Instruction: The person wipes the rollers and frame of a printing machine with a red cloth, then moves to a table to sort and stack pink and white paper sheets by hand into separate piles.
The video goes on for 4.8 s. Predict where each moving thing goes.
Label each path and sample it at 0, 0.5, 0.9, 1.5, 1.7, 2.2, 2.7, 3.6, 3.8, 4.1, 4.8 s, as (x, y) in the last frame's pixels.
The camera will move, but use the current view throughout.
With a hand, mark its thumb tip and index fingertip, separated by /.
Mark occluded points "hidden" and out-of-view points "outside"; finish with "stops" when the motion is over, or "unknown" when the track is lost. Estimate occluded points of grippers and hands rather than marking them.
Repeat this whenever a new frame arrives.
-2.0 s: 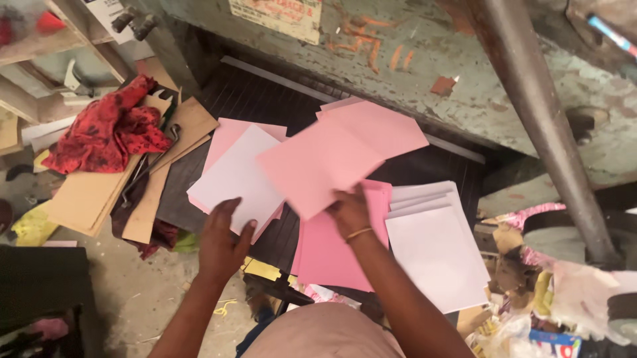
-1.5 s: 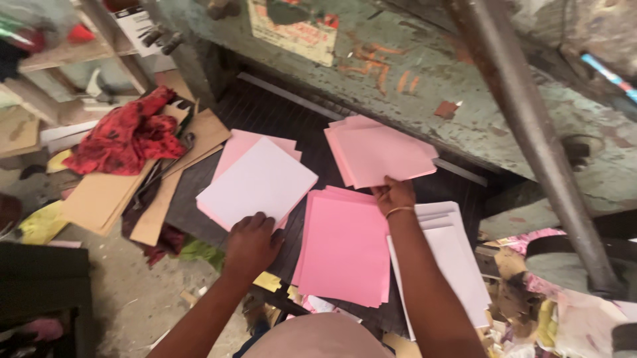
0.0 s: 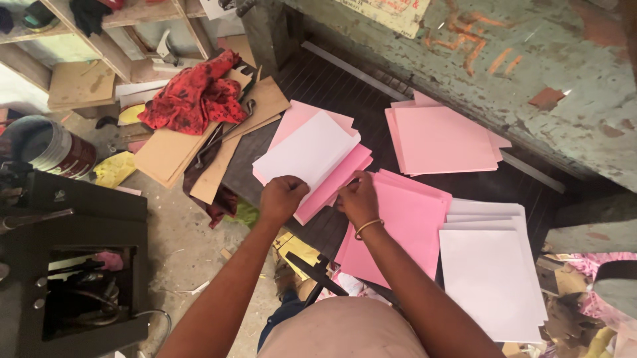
white paper sheets: (305, 155) (329, 161) (442, 223) (507, 281) (488, 276) stops
bright pink paper sheets: (333, 180) (333, 180) (333, 180) (333, 180) (333, 180) (327, 164) (309, 161) (362, 169) (401, 199) (401, 239) (397, 234)
left hand: (307, 187)/(303, 188) (319, 196)/(312, 185) (330, 214)/(322, 199) (324, 207)/(315, 200) (322, 206)/(313, 202) (315, 195)/(311, 194) (313, 193)/(309, 194) (314, 201)/(308, 185) (326, 214)/(314, 201) (323, 209)/(313, 200) (316, 193)/(310, 194)
right hand: (341, 187)/(348, 178) (342, 183)/(348, 166) (458, 243)/(455, 227) (536, 286)/(547, 281) (509, 245)/(516, 237) (348, 211)/(348, 208) (341, 201)/(340, 198) (381, 195)/(384, 179) (426, 221)/(427, 204) (432, 253)/(431, 238) (356, 213)/(356, 204)

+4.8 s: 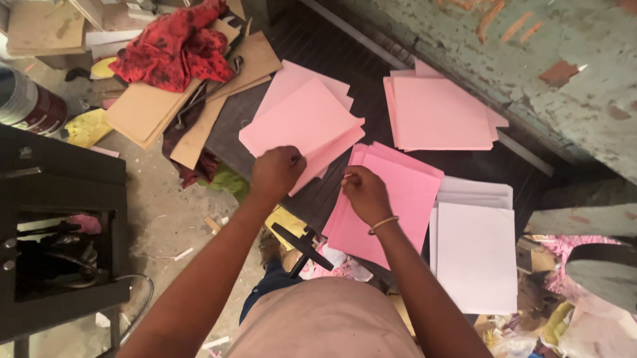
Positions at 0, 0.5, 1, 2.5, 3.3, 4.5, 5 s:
light pink paper sheets: (301, 126) (296, 124) (332, 142) (332, 142) (296, 118) (286, 117) (289, 116)
left hand: (304, 160)/(298, 161) (311, 174)/(301, 162) (320, 240)/(303, 153) (333, 161)/(312, 118) (299, 157)/(295, 155) (307, 168)/(304, 153) (293, 158)/(299, 146)
right hand: (344, 182)/(345, 174) (318, 167)/(335, 152) (539, 91)/(556, 68) (445, 113)/(442, 106) (342, 167)/(342, 166) (326, 162)/(327, 144) (324, 157)/(336, 134)

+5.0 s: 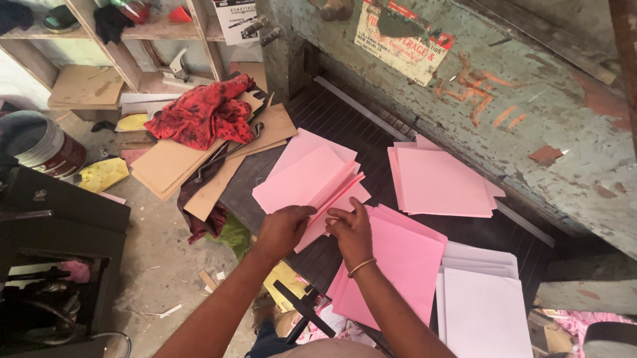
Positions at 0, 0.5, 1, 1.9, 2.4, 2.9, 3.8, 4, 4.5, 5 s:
light pink paper sheets: (305, 182) (304, 180) (304, 180) (303, 180) (303, 179) (304, 180) (314, 181) (316, 188) (438, 194) (439, 180)
left hand: (305, 221)/(312, 210) (306, 219)/(307, 204) (302, 217)/(316, 202) (310, 223)/(313, 203) (307, 219)/(313, 202) (311, 227)/(315, 208) (309, 235)/(313, 215) (300, 230)/(302, 217) (310, 233)/(305, 206) (315, 237)/(306, 218)
right hand: (334, 222)/(346, 200) (319, 229)/(320, 205) (364, 201)/(369, 190) (319, 222)/(324, 216) (324, 217)/(331, 213) (318, 213)/(339, 205) (327, 202)/(332, 206) (324, 214)/(332, 196) (431, 221)/(437, 212) (440, 196)/(440, 193)

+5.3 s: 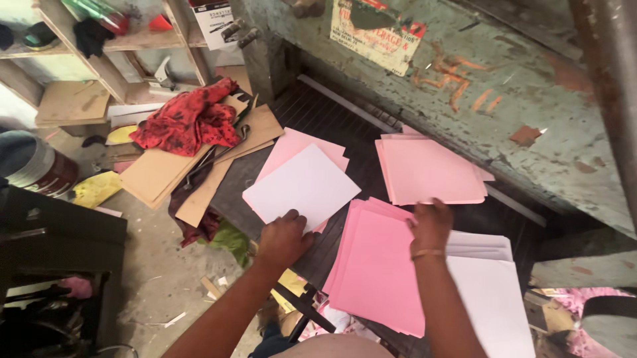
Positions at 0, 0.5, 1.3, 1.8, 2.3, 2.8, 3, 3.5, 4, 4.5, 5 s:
white paper sheets: (302, 189) (302, 184) (315, 194) (499, 322) (492, 318) stops
bright pink paper sheets: hidden (323, 200) (323, 200) (323, 200) (331, 191) (301, 186) (297, 185) (293, 183) (293, 183) (299, 189) (398, 239)
left hand: (310, 235)/(299, 230) (301, 217)/(296, 222) (310, 238)/(303, 225) (314, 241)/(302, 231) (308, 229)/(300, 232) (300, 219)/(295, 224) (299, 219)/(295, 223) (290, 217)/(287, 218) (281, 214)/(282, 219) (290, 224)/(289, 226) (264, 217)/(258, 197)
right hand: (423, 207)/(432, 201) (338, 231)/(337, 229) (332, 214)/(339, 200) (541, 330)/(524, 307) (462, 272)/(466, 259) (328, 238)/(327, 232) (326, 232)/(326, 226) (334, 211)/(349, 188) (312, 217)/(331, 178) (301, 213)/(316, 204) (430, 265)/(425, 248)

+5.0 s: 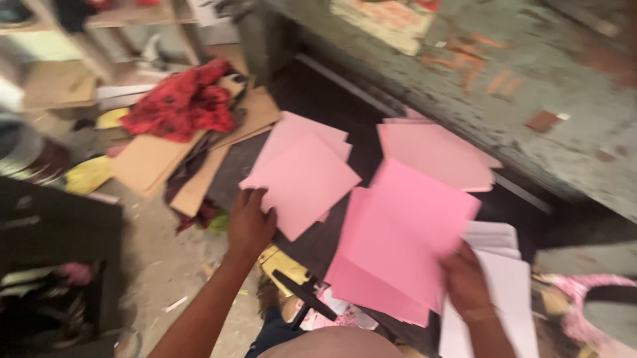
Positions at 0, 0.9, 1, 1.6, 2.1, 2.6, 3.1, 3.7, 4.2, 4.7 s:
bright pink paper sheets: (410, 232) (401, 260) stops
light pink paper stack: (302, 181) (313, 182) (316, 185) (291, 200) (289, 201) (299, 206) (299, 208) (353, 189) (450, 171) (456, 161)
left hand: (273, 210)/(265, 190) (280, 199)/(265, 193) (280, 201)/(268, 197) (269, 242)/(260, 247) (262, 229)/(262, 219) (271, 226)/(251, 207) (271, 225)/(252, 208) (312, 205)/(313, 193) (418, 177)/(417, 169) (421, 164)/(414, 156)
right hand: (442, 257)/(437, 239) (352, 171)/(354, 152) (344, 146)/(344, 128) (330, 188)/(331, 165) (326, 189)/(328, 179) (342, 201)/(345, 178) (334, 211)/(334, 191) (406, 192)/(404, 179) (492, 198)/(495, 187) (515, 253)/(518, 246)

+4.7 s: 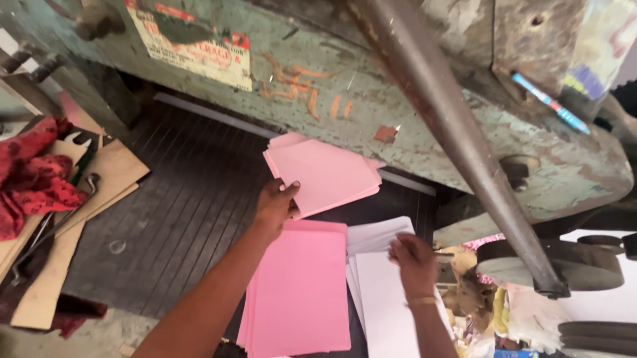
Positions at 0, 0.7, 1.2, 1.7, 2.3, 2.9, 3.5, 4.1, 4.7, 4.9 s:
bright pink paper stack: hidden (303, 289) (270, 319) (269, 320) (374, 306) (403, 313) (401, 315) (347, 303) (334, 297) (335, 295)
left hand: (295, 186)/(291, 179) (269, 356)/(270, 356) (239, 356)/(238, 340) (236, 348)/(234, 312) outside/(313, 291) (375, 341)/(370, 305) (365, 326)/(367, 308) (259, 310)/(300, 319) (294, 316)/(312, 312) (300, 314)/(311, 312)
right hand: (396, 244)/(397, 237) (319, 253)/(325, 226) (298, 284)/(306, 250) (317, 317)/(331, 295) (433, 326)/(426, 289) (445, 322)/(437, 288) (436, 321)/(430, 303) (372, 329)/(355, 317) (340, 330)/(337, 323) (338, 331)/(330, 327)

